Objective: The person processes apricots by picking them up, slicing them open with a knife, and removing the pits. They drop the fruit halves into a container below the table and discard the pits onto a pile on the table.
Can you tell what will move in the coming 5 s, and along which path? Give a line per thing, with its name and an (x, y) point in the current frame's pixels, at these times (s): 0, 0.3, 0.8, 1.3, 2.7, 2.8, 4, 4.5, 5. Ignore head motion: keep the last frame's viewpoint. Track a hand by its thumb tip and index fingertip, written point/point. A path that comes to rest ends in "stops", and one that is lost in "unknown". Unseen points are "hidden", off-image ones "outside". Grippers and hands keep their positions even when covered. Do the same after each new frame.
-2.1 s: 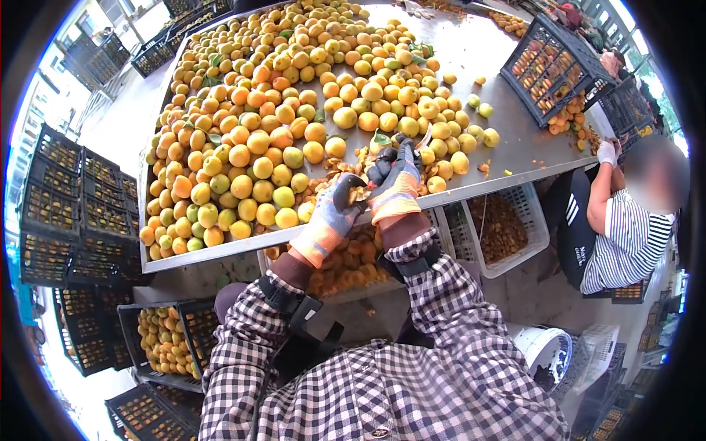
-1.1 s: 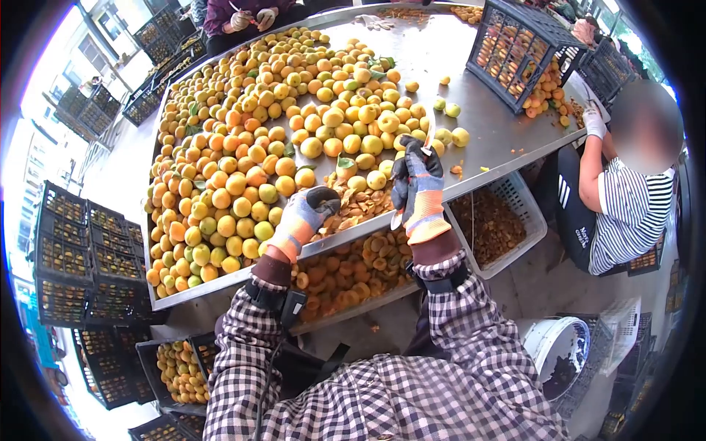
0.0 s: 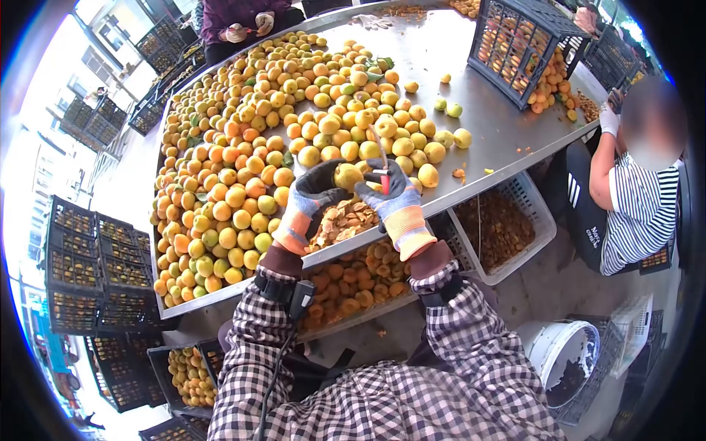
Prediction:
curved knife with red handle: (384, 168) (379, 167) (392, 160) (345, 198) (344, 190) (339, 188) (302, 223) (300, 219) (296, 216)
yellow-green apricot: (347, 176) (358, 179) (379, 170) (338, 197) (300, 207) (297, 207) (294, 217) stops
left hand: (345, 193)/(342, 163) (342, 198)/(339, 169) (360, 215)/(361, 192) (326, 219)/(321, 185) (275, 218)/(284, 194) (277, 224)/(285, 198) (284, 240)/(280, 207) (267, 228)/(283, 210) (260, 227)/(285, 210)
right hand: (354, 183)/(366, 163) (348, 186)/(357, 170) (394, 161)/(381, 165) (328, 216)/(325, 182) (341, 200)/(348, 180) (335, 206)/(337, 194) (311, 242)/(305, 225) (320, 249)/(309, 221) (308, 256)/(302, 227)

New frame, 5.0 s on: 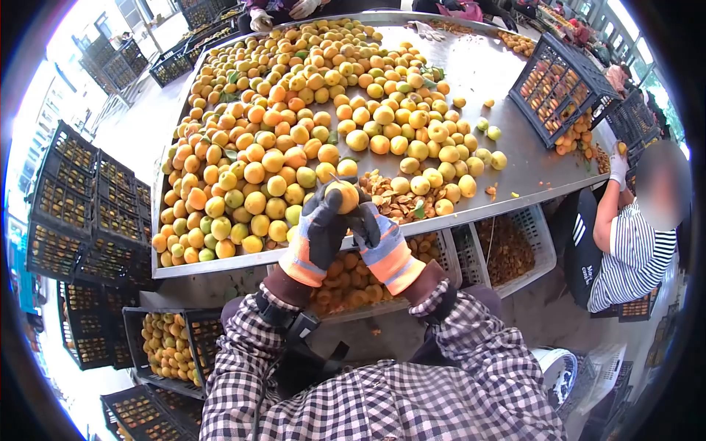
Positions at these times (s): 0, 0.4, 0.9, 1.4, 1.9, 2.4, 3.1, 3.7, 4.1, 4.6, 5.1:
curved knife with red handle: (352, 193) (352, 200) (349, 200) (352, 201) (346, 205) (350, 202) (352, 201) (351, 205) (360, 228) (464, 169) (445, 174)
yellow-green apricot: (342, 196) (338, 196) (339, 193) (335, 195) (333, 194) (336, 197) (342, 196) (349, 208) (333, 198) (361, 219) (367, 228)
left hand: (332, 193)/(355, 183) (348, 205)/(346, 180) (333, 189)/(352, 195) (336, 196)/(345, 191) (313, 184)/(338, 187) (347, 207)/(335, 188) (353, 207)/(345, 188) (351, 222)/(344, 193) (331, 201)/(338, 175) (371, 228)/(377, 208) (383, 237)/(380, 218)
right hand: (355, 236)/(356, 206) (355, 231)/(354, 207) (345, 225)/(349, 211) (347, 228)/(354, 212) (342, 225)/(347, 212) (351, 221)/(355, 213) (352, 222)/(356, 181) (347, 228)/(345, 191) (374, 250)/(356, 213) (444, 161)/(432, 161) (414, 173)/(410, 159)

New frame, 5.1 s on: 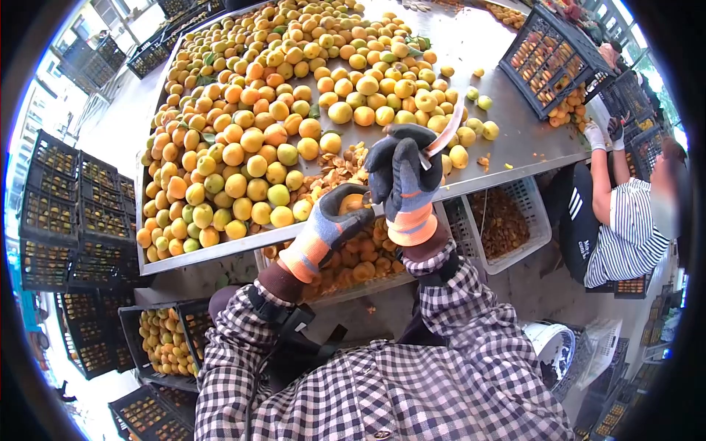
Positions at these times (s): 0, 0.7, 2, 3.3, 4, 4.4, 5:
curved knife with red handle: (437, 143) (418, 135) (356, 153) (370, 151) (451, 130) (439, 136) (353, 167)
yellow-green apricot: (353, 205) (353, 200) (324, 172) hidden hidden hidden hidden
yellow-orange apricot: (364, 116) (364, 116) (364, 116) (364, 116) (364, 116) (365, 116) (317, 159)
left hand: (371, 214)/(367, 193) (366, 211)/(364, 189) (313, 146)/(333, 159) (332, 167)/(329, 171) (367, 132)/(360, 114) (367, 123)/(358, 108) (320, 167)/(329, 145)
right hand: (402, 143)/(396, 128) (400, 128)/(391, 140) (332, 166)/(340, 165) (362, 159)/(364, 147) (432, 140)/(434, 134) (422, 144)/(425, 135) (361, 192)/(364, 175)

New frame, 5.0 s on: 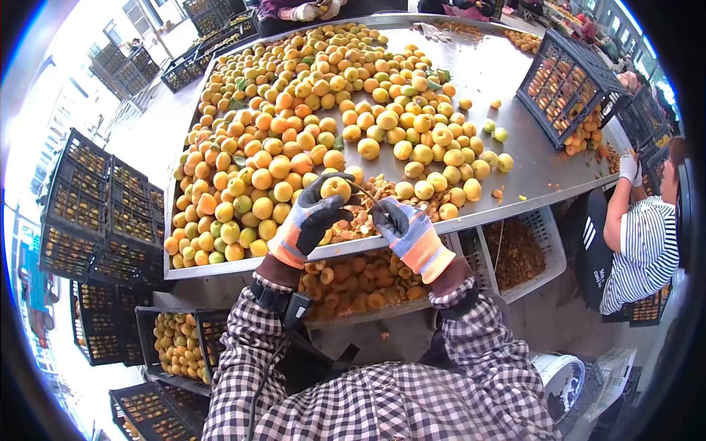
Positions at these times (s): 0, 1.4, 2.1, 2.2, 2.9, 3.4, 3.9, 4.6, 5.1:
curved knife with red handle: (370, 198) (358, 209) (361, 212) (358, 213) (364, 216) (359, 216) (357, 211) (360, 195) (381, 236)
yellow-orange apricot: (335, 191) (337, 199) (346, 205) (341, 206) (349, 205) (349, 202) (342, 200) (349, 200) (339, 203)
left hand: (337, 198)/(347, 178) (336, 199)/(347, 187) (349, 213)/(361, 195) (349, 214)/(355, 190) (357, 223)/(356, 192) (340, 199)/(359, 201) (337, 197)/(347, 195) (339, 210)/(346, 194) (343, 211)/(350, 189)
right hand: (375, 221)/(379, 206) (354, 235)/(354, 220) (358, 237)/(357, 216) (356, 241)/(353, 222) (353, 235)/(357, 223) (356, 235)/(360, 222) (352, 225)/(362, 208) (355, 221)/(359, 184) (373, 247)/(364, 222)

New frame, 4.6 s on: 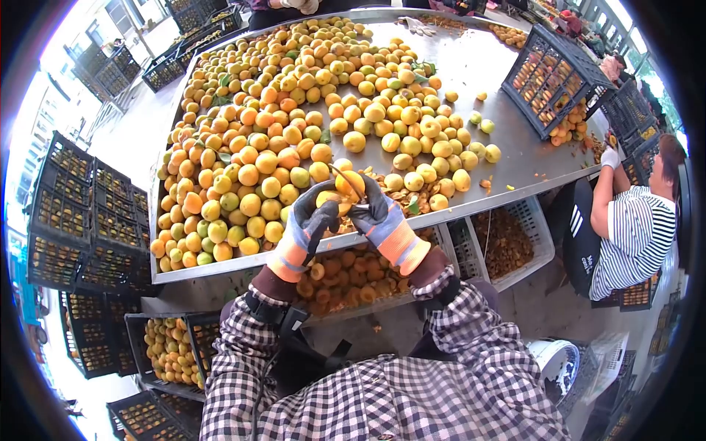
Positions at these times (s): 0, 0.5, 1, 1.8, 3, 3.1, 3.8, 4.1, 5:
curved knife with red handle: (352, 187) (375, 228) (349, 210) (424, 159) (414, 159) (415, 158) (432, 147) (446, 149) (371, 168)
yellow-orange apricot: (341, 193) (331, 196) (335, 199) (354, 215) (359, 212) (359, 211) (350, 225) (347, 231) hidden
left hand: (333, 203)/(338, 186) (336, 203)/(342, 181) (342, 210)/(342, 185) (365, 224)/(362, 200) (365, 221)/(365, 200) (365, 220)/(365, 198) (362, 209)/(349, 205) (358, 210)/(355, 215) (344, 188)/(348, 165)
right hand: (348, 214)/(351, 176) (367, 239)/(357, 215) (342, 210)/(347, 200) (393, 153)/(394, 140) (396, 152)/(393, 166) (396, 152)/(391, 167) (414, 139)/(407, 150) (429, 141)/(421, 139) (367, 189)/(366, 179)

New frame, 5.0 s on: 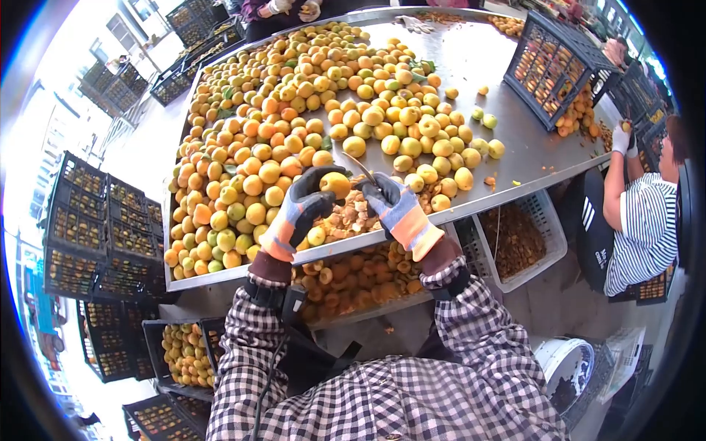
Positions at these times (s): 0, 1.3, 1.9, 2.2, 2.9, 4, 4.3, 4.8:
curved knife with red handle: (365, 173) (341, 210) (341, 217) (345, 209) (347, 212) (354, 199) (349, 202) (373, 182)
orange apricot: (334, 185) (313, 204) (321, 211) (335, 209) (336, 201) (345, 200) (340, 201) (336, 205)
left hand: (335, 195)/(341, 172) (327, 219)/(330, 192) (333, 226)/(333, 196) (326, 204)/(342, 192) (342, 211)/(343, 190) (349, 209)/(351, 184) (345, 208)/(344, 197) (330, 218)/(343, 192)
right hand: (361, 194)/(361, 183) (351, 231)/(346, 213) (348, 237)/(341, 221) (343, 237)/(340, 216) (349, 231)/(345, 213) (360, 221)/(362, 186) (350, 223)/(352, 186) (359, 200)/(357, 176)

